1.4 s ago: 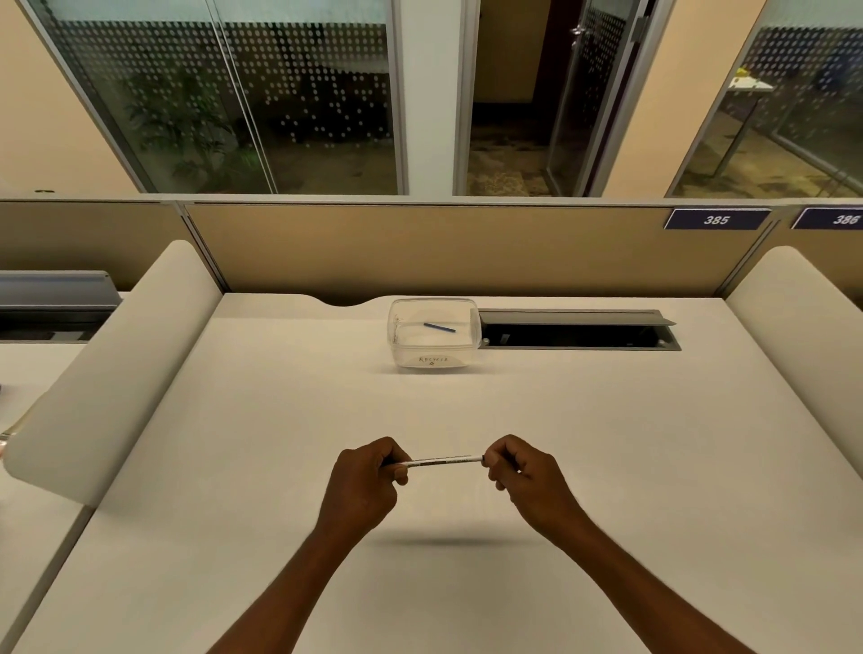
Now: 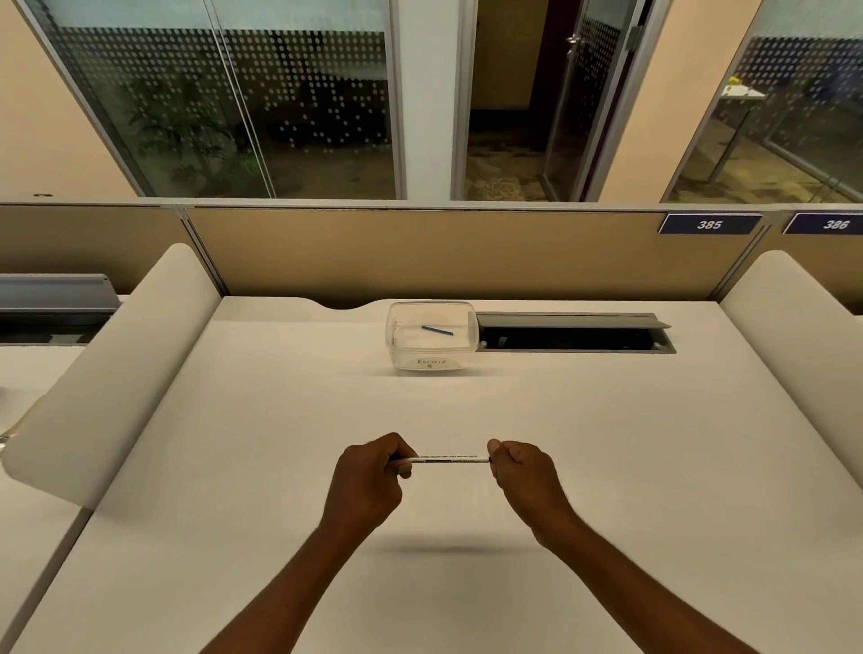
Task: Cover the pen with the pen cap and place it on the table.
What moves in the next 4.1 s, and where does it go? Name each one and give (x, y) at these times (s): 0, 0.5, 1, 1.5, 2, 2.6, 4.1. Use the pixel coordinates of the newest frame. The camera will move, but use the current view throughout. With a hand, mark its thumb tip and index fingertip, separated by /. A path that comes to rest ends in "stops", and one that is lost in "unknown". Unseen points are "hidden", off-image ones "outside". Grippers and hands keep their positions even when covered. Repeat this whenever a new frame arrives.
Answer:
right hand: (493, 442)/(504, 476) (497, 452)/(495, 470) (491, 453)/(503, 472) (493, 446)/(493, 461) (490, 452)/(492, 476) (486, 437)/(490, 468) (495, 450)/(496, 460)

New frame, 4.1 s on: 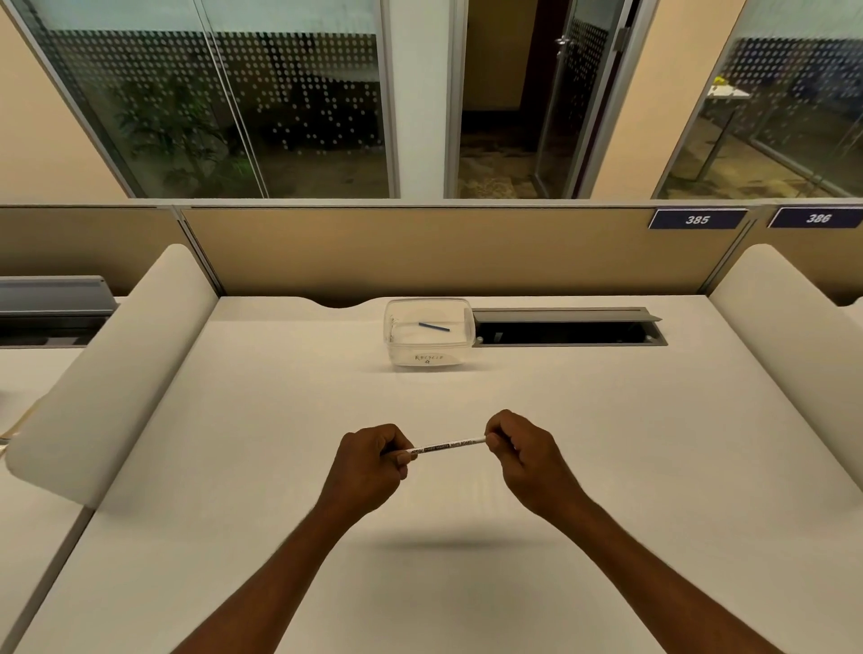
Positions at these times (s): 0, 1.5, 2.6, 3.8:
white pen with black cap: (449, 445) (452, 418) (455, 401) (452, 412)
left hand: (395, 459)/(403, 466) (399, 429)/(413, 433) (419, 410)/(426, 410) (413, 416)/(417, 410)
right hand: (494, 438)/(494, 448) (497, 420)/(488, 410) (496, 401)/(486, 396) (487, 418)/(483, 410)

